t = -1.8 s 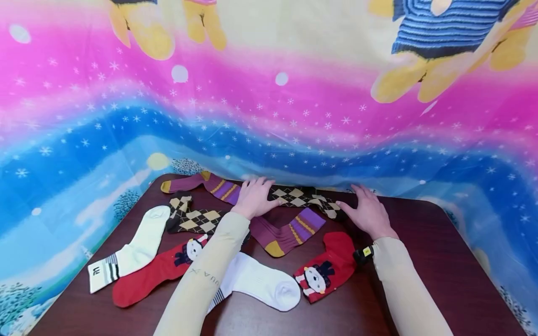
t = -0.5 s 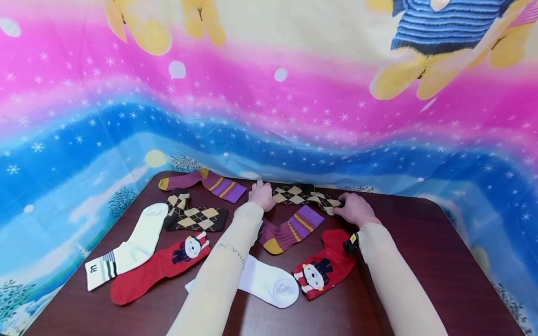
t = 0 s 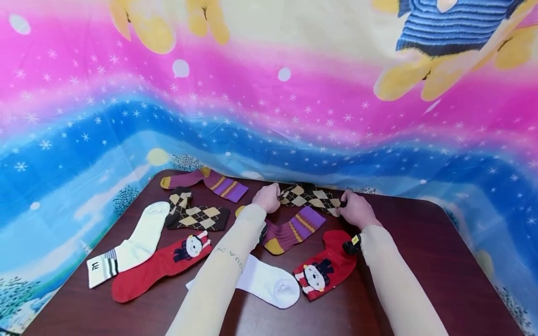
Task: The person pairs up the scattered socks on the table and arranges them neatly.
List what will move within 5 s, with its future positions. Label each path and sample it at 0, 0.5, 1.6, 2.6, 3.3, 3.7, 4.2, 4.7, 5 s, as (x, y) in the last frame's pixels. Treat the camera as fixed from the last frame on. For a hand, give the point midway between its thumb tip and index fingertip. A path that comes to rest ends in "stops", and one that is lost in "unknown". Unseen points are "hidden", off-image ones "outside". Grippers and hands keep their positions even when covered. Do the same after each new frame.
brown argyle sock: (309, 197) (315, 195) (336, 189) (359, 192) (377, 203) (375, 211) stops
left hand: (279, 199) (286, 190) (300, 182) (317, 191) (336, 203) (339, 209) (339, 216) stops
right hand: (343, 206) (349, 198) (377, 191) (407, 196) (436, 211) (431, 217) (412, 213) (399, 218) (399, 216)

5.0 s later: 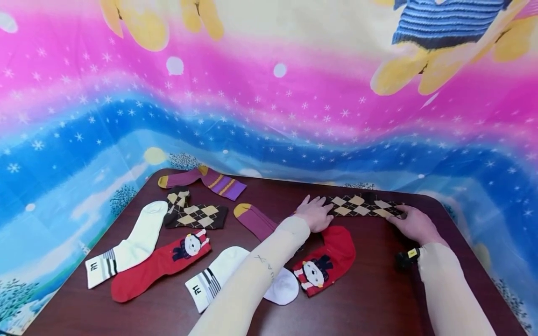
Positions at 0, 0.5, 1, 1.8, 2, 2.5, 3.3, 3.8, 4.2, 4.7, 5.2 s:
left hand: (338, 210) (337, 190) (329, 187) (310, 188) (304, 188) unknown
right hand: (397, 211) (399, 191) (385, 184) unknown

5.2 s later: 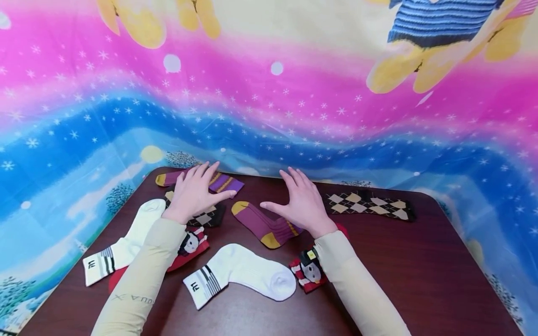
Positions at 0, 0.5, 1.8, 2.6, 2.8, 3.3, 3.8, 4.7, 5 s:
brown argyle sock: (200, 218) (200, 218) (187, 213) (190, 213) (190, 213) (194, 206) (201, 195) (217, 190) (229, 188)
left hand: (227, 177) (206, 175) (181, 187) (188, 193) (186, 198) (184, 184) (186, 177) (201, 173) (211, 173)
right hand: (275, 187) (259, 185) (222, 203) (219, 210) (220, 211) (223, 215) (224, 209) (244, 190) (252, 181)

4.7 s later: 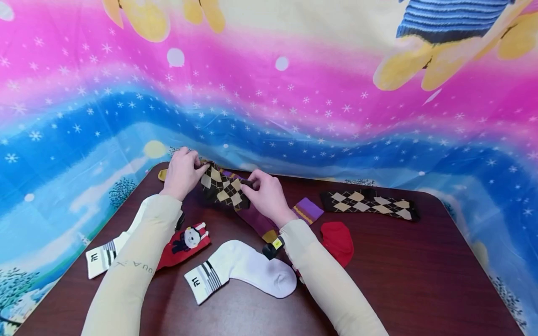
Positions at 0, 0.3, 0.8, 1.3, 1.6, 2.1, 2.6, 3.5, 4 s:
brown argyle sock: (219, 187) (231, 184) (248, 182) (264, 176) (275, 175) (282, 184) (278, 183) (283, 180) (287, 183)
left hand: (204, 168) (213, 169) (223, 174) (235, 179) (250, 177) (275, 166) (274, 163) (280, 158) (279, 157)
right hand: (246, 187) (255, 177) (272, 165) (287, 148) (290, 146) (287, 148) (289, 149) (286, 190) (295, 193)

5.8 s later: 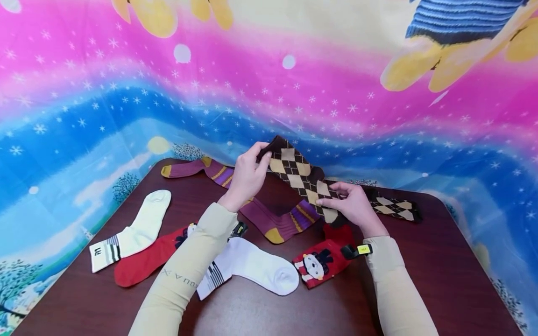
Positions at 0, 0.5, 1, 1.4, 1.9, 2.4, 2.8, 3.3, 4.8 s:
brown argyle sock: (308, 180) (308, 178) (313, 175) (322, 178) (332, 181) (340, 187) (355, 186) (370, 189) (373, 200)
left hand: (274, 150) (269, 147) (266, 149) (273, 158) (283, 171) (295, 179) (308, 184) (327, 188) (336, 205)
right hand: (326, 194) (333, 206) (355, 201) (368, 197) (385, 191) (394, 191) (410, 189) (425, 189) (425, 211)

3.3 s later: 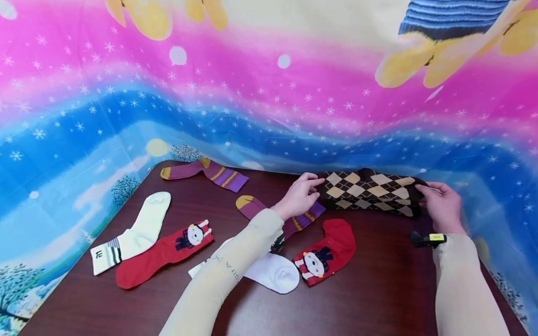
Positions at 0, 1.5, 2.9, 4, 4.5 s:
left hand: (326, 186) (335, 202) (342, 201) (325, 188) (316, 186)
right hand: (423, 184) (423, 206) (420, 198) (387, 183) unknown

